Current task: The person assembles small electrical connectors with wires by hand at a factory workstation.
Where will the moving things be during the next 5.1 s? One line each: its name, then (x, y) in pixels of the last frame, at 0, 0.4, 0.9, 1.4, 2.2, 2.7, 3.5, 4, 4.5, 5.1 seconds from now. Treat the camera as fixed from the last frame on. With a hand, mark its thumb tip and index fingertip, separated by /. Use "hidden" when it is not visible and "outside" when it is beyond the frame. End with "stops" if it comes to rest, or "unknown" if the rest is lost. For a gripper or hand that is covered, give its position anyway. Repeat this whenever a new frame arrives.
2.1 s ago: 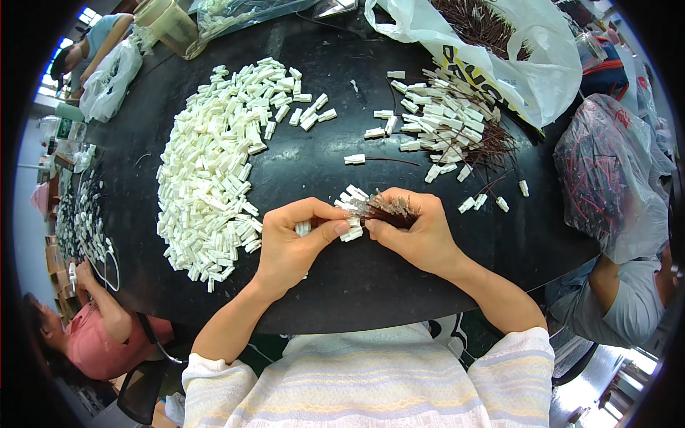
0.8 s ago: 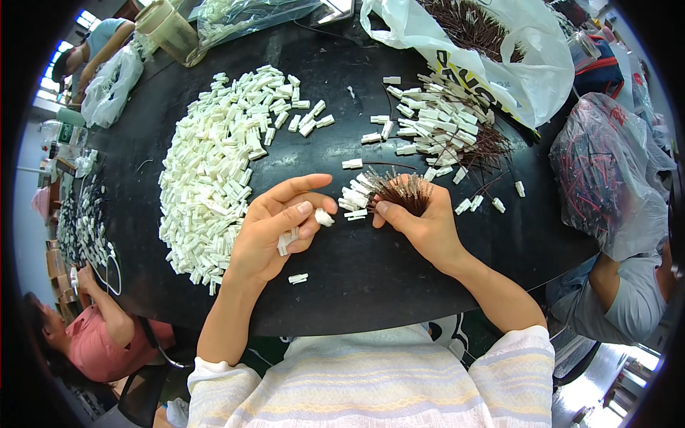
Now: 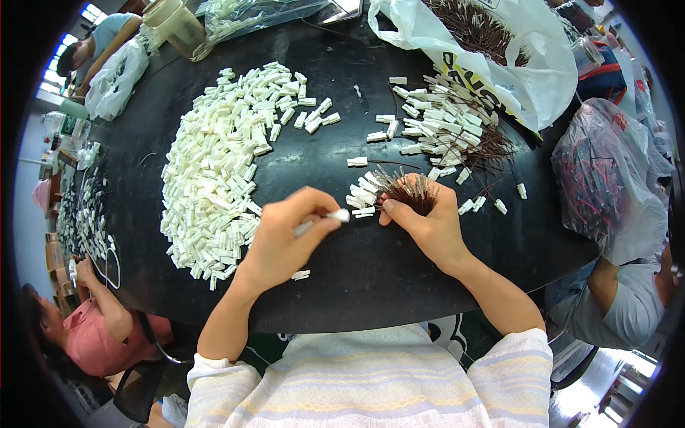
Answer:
bundle of brown wires: (409, 193) (400, 205) (397, 203) (396, 211) (407, 192) (410, 189) (390, 209) (392, 212) (392, 217) (476, 130)
white plastic connector: hidden hidden hidden hidden (281, 221) (312, 240) (333, 245) stops
white plastic connector: hidden hidden hidden hidden (284, 199) (311, 196) (336, 207) (350, 217) (355, 218) hidden
left hand: (334, 223)/(333, 212) (337, 220)/(334, 207) (340, 229)/(338, 217) (341, 225)/(342, 217) (283, 177)/(305, 168) (308, 206)/(324, 181) (330, 209)/(329, 199) (336, 220)/(338, 214) (344, 219)/(346, 213) (317, 202)/(337, 181)
right hand: (388, 203)/(387, 203) (380, 215)/(384, 214) (378, 216)/(379, 212) (370, 226)/(371, 220) (382, 205)/(381, 195) (385, 201)/(384, 193) (372, 220)/(373, 206) (373, 223)/(375, 208) (373, 221)/(380, 214) (491, 122)/(481, 99)

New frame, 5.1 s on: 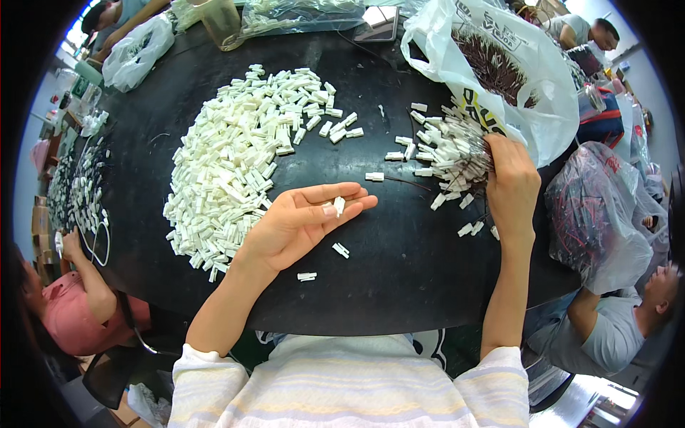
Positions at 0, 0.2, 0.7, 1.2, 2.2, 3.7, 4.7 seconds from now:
bundle of brown wires: (484, 163) (489, 188) (411, 217) (406, 224) (412, 218) (411, 228) (409, 219)
white plastic connector: (339, 205) (343, 208) (353, 214) (354, 222) (369, 227) (363, 258) (362, 228)
white plastic connector: hidden (331, 210) hidden hidden (326, 203) (362, 233) (369, 219)
left hand: (337, 208)/(356, 191) (345, 216)/(361, 195) (343, 211)/(360, 213) (343, 215)/(359, 216) (331, 192)/(356, 198) (358, 241)/(363, 228) (342, 253)/(347, 243)
right hand: (498, 157)/(492, 136) (491, 175)/(488, 152) (386, 231)/(391, 230) (381, 239)/(386, 238) (390, 229)/(388, 230) (379, 240)/(382, 235) (393, 223)/(383, 223)

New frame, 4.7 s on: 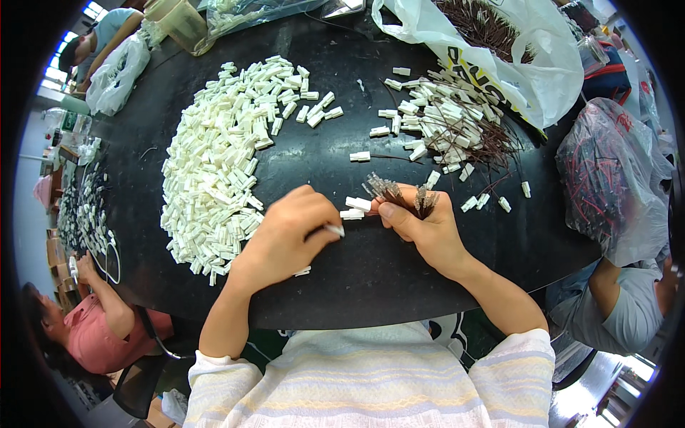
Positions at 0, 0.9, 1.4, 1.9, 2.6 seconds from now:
bundle of brown wires: (402, 199) (392, 210) (396, 200) (401, 199) (402, 198)
white plastic connector: (303, 271) (303, 271) (303, 271) (310, 221) (346, 206)
white plastic connector: (335, 229) (339, 216) (356, 196) stops
white plastic connector: (352, 214) (351, 249) (347, 223) (352, 209) (347, 215)
white plastic connector: (359, 203) (352, 234) (351, 209) hidden hidden
left hand: (336, 242)/(338, 232) (333, 195)/(322, 213) (321, 199)/(314, 206) (306, 215)/(312, 210) (334, 199)/(333, 195)
right hand: (384, 205)/(375, 206) (371, 225)/(376, 224) (375, 214)/(374, 210) (378, 216)/(384, 215) (373, 216)/(380, 215)

